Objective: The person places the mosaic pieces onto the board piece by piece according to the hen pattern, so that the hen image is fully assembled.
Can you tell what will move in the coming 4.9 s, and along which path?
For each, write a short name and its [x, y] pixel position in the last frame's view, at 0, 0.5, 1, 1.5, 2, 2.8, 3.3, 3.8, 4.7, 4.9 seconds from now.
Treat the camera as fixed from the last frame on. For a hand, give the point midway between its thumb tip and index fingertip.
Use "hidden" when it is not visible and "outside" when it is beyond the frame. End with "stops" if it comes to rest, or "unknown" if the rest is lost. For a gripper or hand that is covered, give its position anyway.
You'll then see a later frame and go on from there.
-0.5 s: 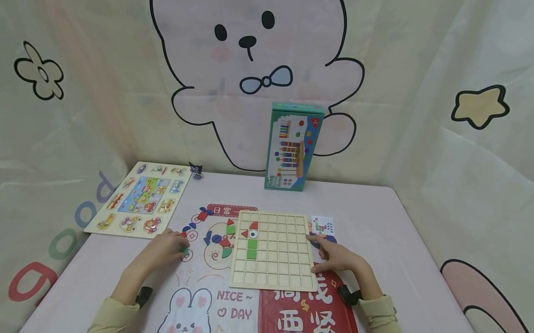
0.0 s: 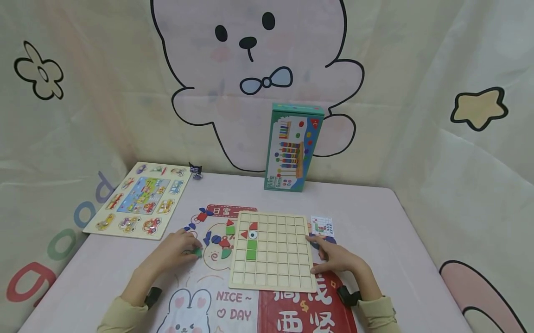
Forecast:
green quarter-circle mosaic piece: [199, 253] [214, 253] [229, 253] [244, 260] [251, 265] stops
left hand: [202, 255] [219, 256] [236, 255] [250, 263] [257, 266] [258, 268] [257, 265] [246, 250] [234, 232] [234, 232]

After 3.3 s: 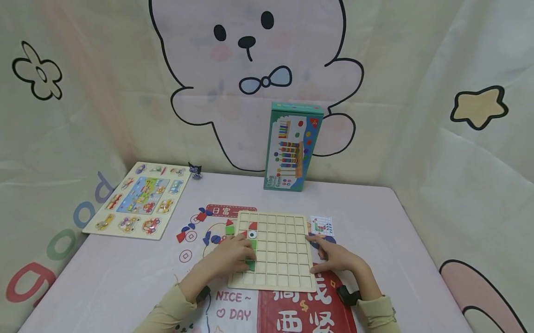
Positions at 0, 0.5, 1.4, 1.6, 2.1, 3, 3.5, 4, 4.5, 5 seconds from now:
light green square mosaic piece: [229, 230] [229, 230] [229, 230] [229, 231] [230, 232] [246, 244] [253, 254] [259, 264] stops
left hand: [257, 265] [246, 250] [233, 232] [234, 232] [234, 233] [250, 246] [258, 255] [265, 266] [267, 270] [258, 264]

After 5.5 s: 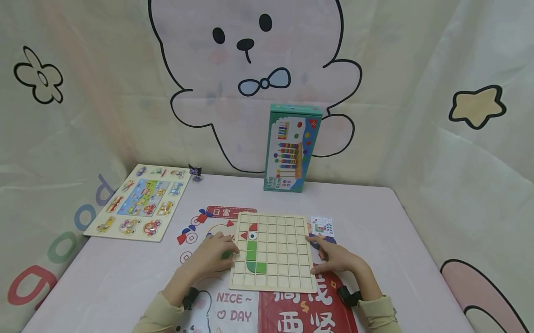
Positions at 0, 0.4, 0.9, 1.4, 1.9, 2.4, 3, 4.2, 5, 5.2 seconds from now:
green quarter-circle mosaic piece: [226, 254] [226, 254] [225, 255] [233, 255] [248, 260] [260, 265] [271, 266] stops
left hand: [240, 260] [232, 258] [230, 257] [237, 258] [250, 262] [265, 267] [276, 271] [267, 263] [226, 248] [217, 246]

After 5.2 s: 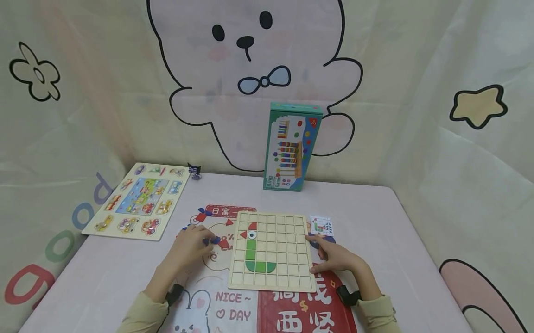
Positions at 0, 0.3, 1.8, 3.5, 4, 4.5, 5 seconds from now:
red quarter-circle mosaic piece: hidden hidden [184, 239] [236, 248] [247, 250] [256, 254] [259, 254]
left hand: [217, 245] [202, 243] [186, 242] [240, 249] [251, 252] [260, 255] [263, 254]

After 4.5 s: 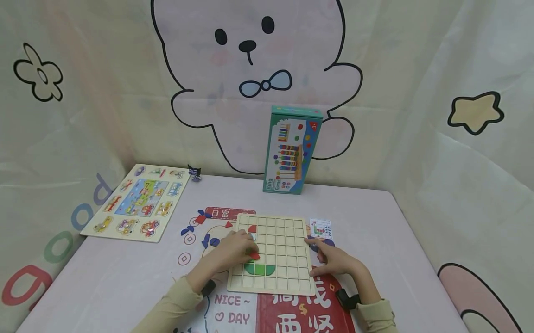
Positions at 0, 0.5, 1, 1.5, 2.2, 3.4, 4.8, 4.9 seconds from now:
left hand: [260, 258] [263, 256] [266, 259] [260, 254] [232, 240] [202, 221] [205, 224] [207, 225]

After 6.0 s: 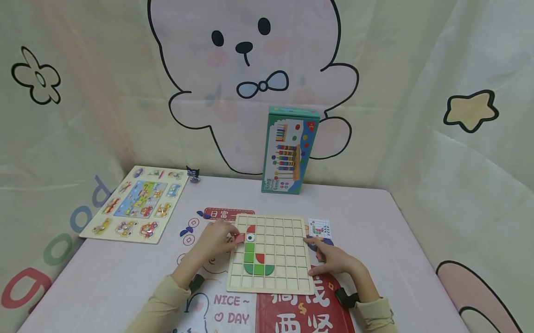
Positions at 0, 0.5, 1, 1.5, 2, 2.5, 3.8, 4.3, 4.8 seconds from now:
red square mosaic piece: [239, 239] [255, 250] [266, 257] stops
small red mosaic piece: [222, 246] [222, 246] [222, 246] [222, 246] [222, 246] [222, 246] [222, 246] [226, 245] [242, 249]
left hand: [241, 241] [257, 252] [269, 259] [273, 260] [275, 261] [270, 258] [227, 249] [232, 247] [246, 252]

